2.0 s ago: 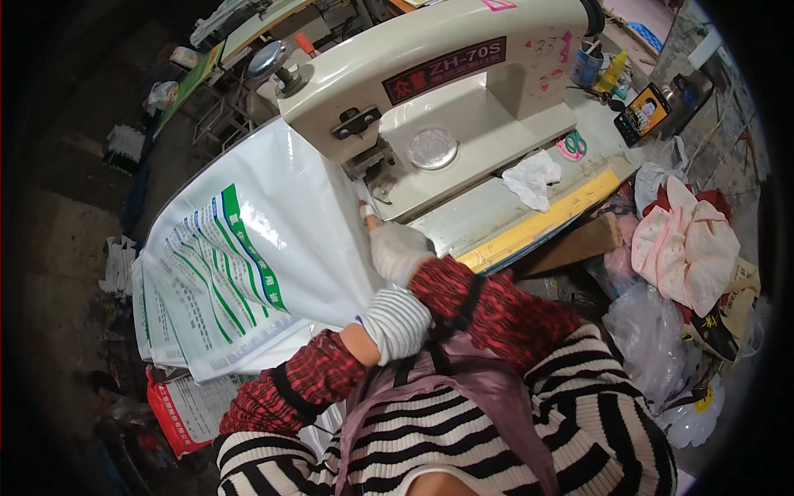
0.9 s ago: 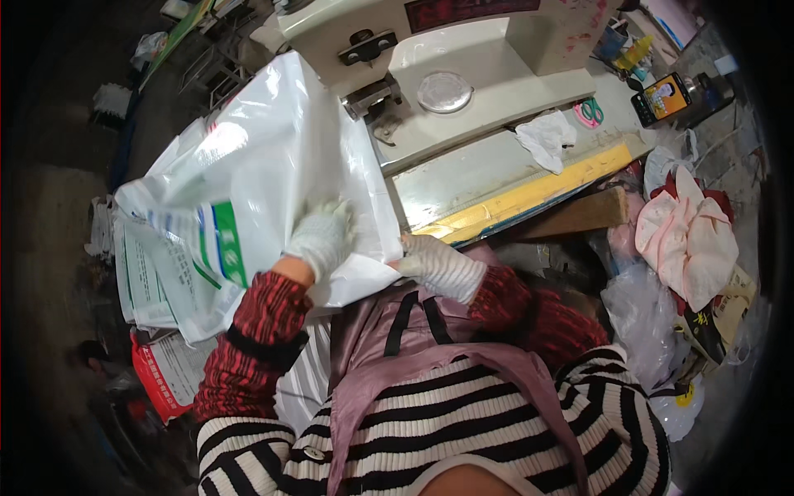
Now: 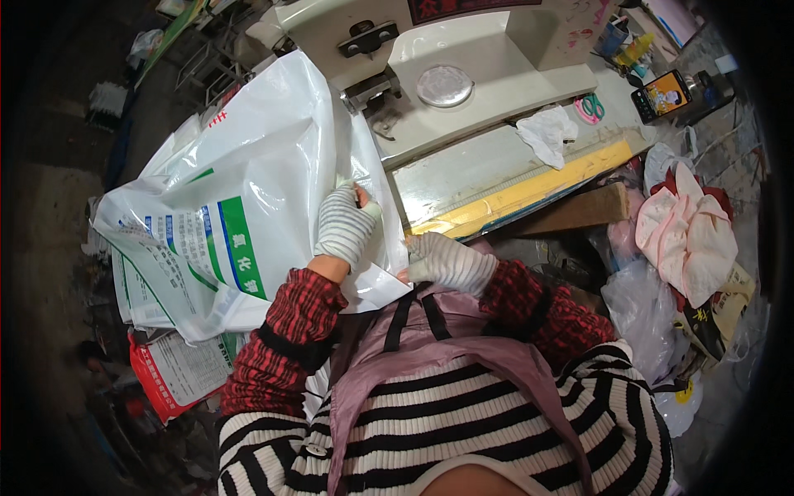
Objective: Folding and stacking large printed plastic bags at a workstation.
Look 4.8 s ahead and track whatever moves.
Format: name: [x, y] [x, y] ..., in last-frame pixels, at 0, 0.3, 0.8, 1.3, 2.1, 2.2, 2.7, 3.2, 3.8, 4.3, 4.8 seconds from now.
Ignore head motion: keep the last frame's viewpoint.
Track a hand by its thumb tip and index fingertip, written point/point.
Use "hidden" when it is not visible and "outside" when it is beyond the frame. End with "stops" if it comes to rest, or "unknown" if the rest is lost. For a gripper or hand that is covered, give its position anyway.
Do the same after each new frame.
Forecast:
white printed plastic bag: [254, 208] [262, 209] [262, 207] [262, 209] [221, 164] [219, 153] [223, 153] [196, 165] [214, 194] [217, 251] [231, 254]
left hand: [373, 203]/[363, 196] [386, 214]/[383, 209] [422, 252]/[398, 248] [406, 319]/[398, 314] [355, 178]/[351, 176] [337, 147]/[337, 142] [363, 140]/[364, 130] [278, 230]/[289, 229] [170, 266]/[172, 269] [248, 316]/[246, 304] [277, 349]/[297, 337]
right hand: [401, 278]/[387, 267] [407, 269]/[390, 236] [393, 212]/[390, 217] [380, 236]/[394, 230] [363, 182]/[372, 203] [369, 177]/[376, 203] [322, 163]/[335, 118] [291, 146]/[319, 115] [269, 283]/[256, 285] [308, 352]/[293, 349] [319, 377]/[299, 361]

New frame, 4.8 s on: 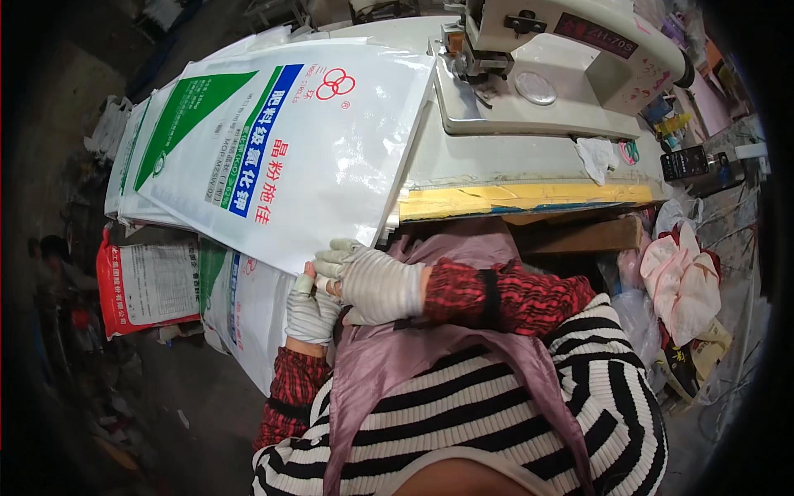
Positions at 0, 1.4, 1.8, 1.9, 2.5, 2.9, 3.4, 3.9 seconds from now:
white printed plastic bag: [288, 151] [278, 183] [255, 197] [237, 215] [228, 324] [248, 300] [227, 286] [227, 286]
white printed plastic bag: [310, 76] [310, 76] [310, 76] [310, 76] [310, 76] [310, 76] [310, 76] [268, 130]
left hand: [299, 267]/[326, 260] [292, 324]/[306, 314] [295, 331]/[299, 329] [264, 352]/[274, 355] [275, 412]/[283, 410] [292, 379]/[303, 381] [260, 220]/[254, 216] [379, 138]/[370, 138]
right hand: [345, 306]/[328, 282] [405, 147]/[410, 144] [420, 175]/[431, 154] [407, 190]/[414, 172] [270, 260]/[278, 250] [326, 245]/[318, 233] [360, 267]/[352, 256] [406, 143]/[408, 156]

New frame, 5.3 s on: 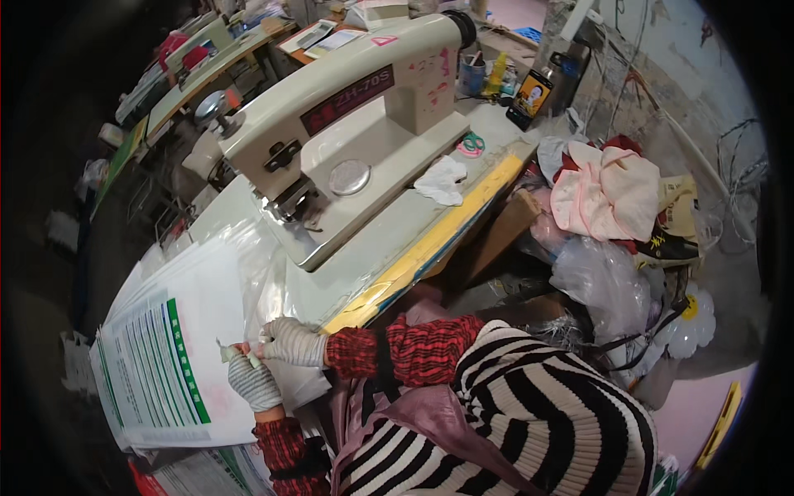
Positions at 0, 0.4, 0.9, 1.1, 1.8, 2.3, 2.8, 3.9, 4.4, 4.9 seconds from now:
white printed plastic bag: [186, 353] [192, 339] [211, 350] [218, 374] [214, 380] [217, 398] [227, 413] [204, 410] [258, 331] [246, 281]
left hand: [245, 347]/[245, 346] [185, 347]/[204, 342] [252, 385]/[245, 386] [236, 448]/[236, 446] [235, 458]/[237, 454] outside/[295, 493] [277, 432]/[262, 423] [100, 445]/[114, 440] [281, 217]/[276, 221] [238, 256]/[236, 258]
right hand: [257, 351]/[268, 344] [306, 347]/[314, 338] [275, 416]/[264, 410] [263, 302]/[264, 291] [290, 364]/[287, 360] [230, 302]/[220, 303] [294, 367]/[293, 368] [311, 362]/[308, 358] [445, 331]/[426, 305] [356, 288]/[332, 272]

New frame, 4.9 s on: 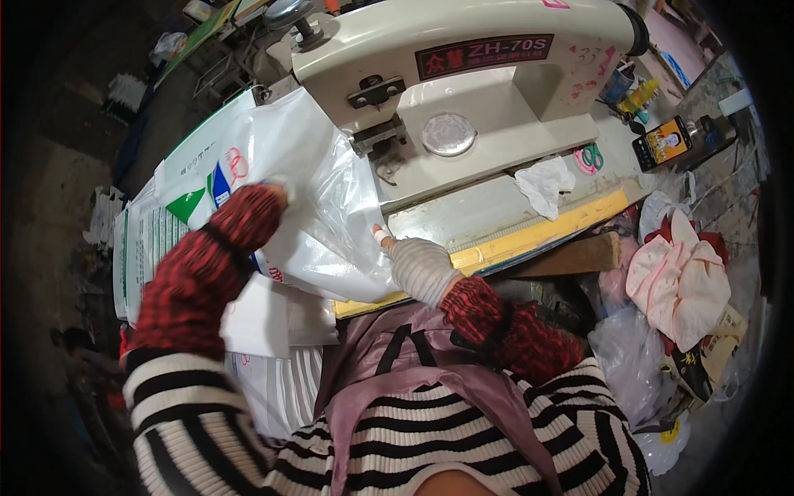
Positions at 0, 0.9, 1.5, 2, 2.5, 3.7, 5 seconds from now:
white printed plastic bag: [292, 198] [282, 224] [274, 229] [280, 194] [268, 196] [251, 205] [257, 242]
left hand: [291, 170]/[289, 169] [372, 275]/[371, 247] [393, 356]/[396, 345] [362, 314]/[361, 307] [341, 300]/[337, 294] [372, 341]/[371, 335] [350, 274]/[357, 226]
right hand: [404, 259]/[386, 230] [385, 240]/[380, 191] [375, 247]/[370, 213] [378, 209]/[386, 196] [379, 200]/[385, 178] [385, 227]/[381, 185] [389, 314]/[374, 304]

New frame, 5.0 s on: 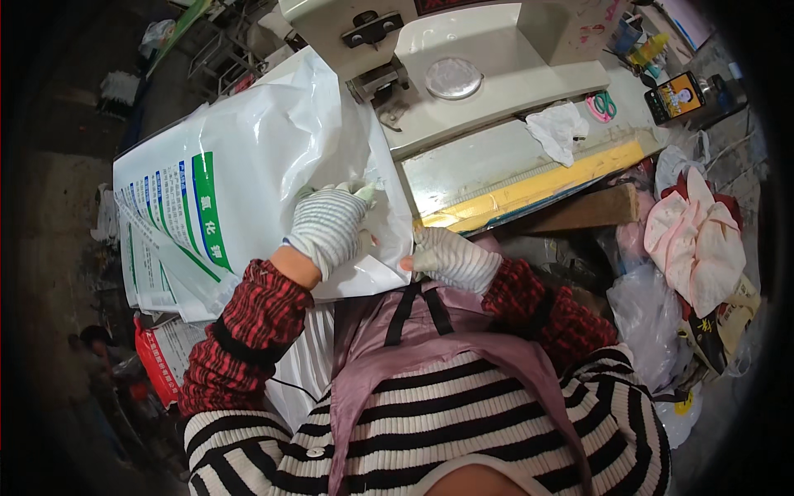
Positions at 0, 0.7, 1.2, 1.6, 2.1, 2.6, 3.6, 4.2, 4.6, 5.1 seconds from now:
white printed plastic bag: [261, 198] [271, 194] [273, 188] [259, 173] [199, 141] [211, 207] [223, 235] [230, 259] [243, 245] [243, 231]
left hand: [360, 225]/[365, 174] [398, 205]/[389, 197] [430, 286]/[407, 255] [416, 227]/[415, 219] [343, 137]/[341, 132] [318, 287]/[304, 259] [197, 293]/[190, 284] [245, 353]/[272, 321] [282, 334]/[297, 316] [311, 328]/[320, 316]
right hand: [402, 264]/[386, 255] [413, 234]/[409, 216] [397, 217]/[397, 219] [390, 193]/[403, 183] [390, 161]/[397, 177] [312, 120]/[319, 97] [338, 312]/[340, 305] [293, 377]/[261, 362] [350, 273]/[348, 231] [320, 259]/[310, 242]

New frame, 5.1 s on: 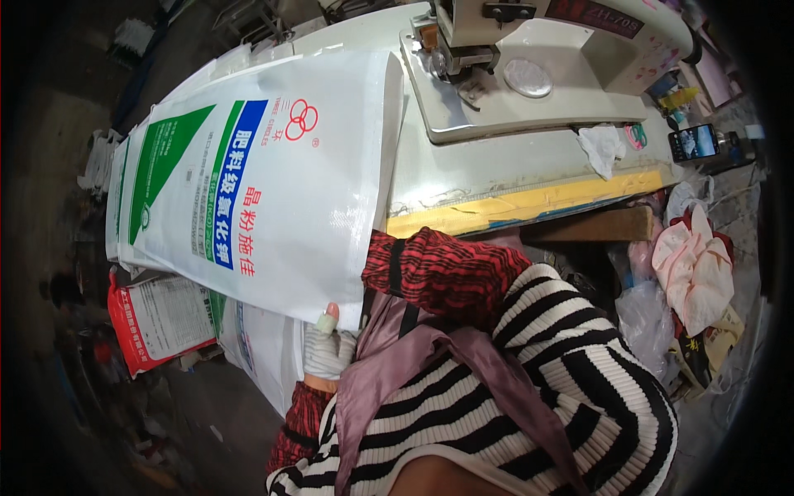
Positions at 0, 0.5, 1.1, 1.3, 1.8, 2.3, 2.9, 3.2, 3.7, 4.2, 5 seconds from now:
white printed plastic bag: [270, 186] [265, 202] [262, 229] [274, 222] [269, 230] [264, 226] [274, 240] [278, 238] [227, 305] [223, 367] [266, 325]
left hand: [336, 307]/[342, 295] [287, 329]/[298, 326] [277, 351]/[290, 342] [276, 354]/[292, 343] [298, 363]/[301, 363] [304, 360]/[308, 359] [305, 362]/[312, 369] [304, 360]/[310, 371] [279, 379]/[283, 376] [289, 439]/[297, 439] [313, 380]/[307, 401]
right hand: [354, 232]/[343, 212] [401, 115]/[395, 98] [385, 165]/[394, 147] [433, 167]/[440, 146] [361, 234]/[349, 223] [393, 205]/[383, 194] [393, 174]/[397, 165] [400, 176]/[409, 163] [393, 216]/[398, 195] [248, 308]/[251, 292] [347, 280]/[346, 275]

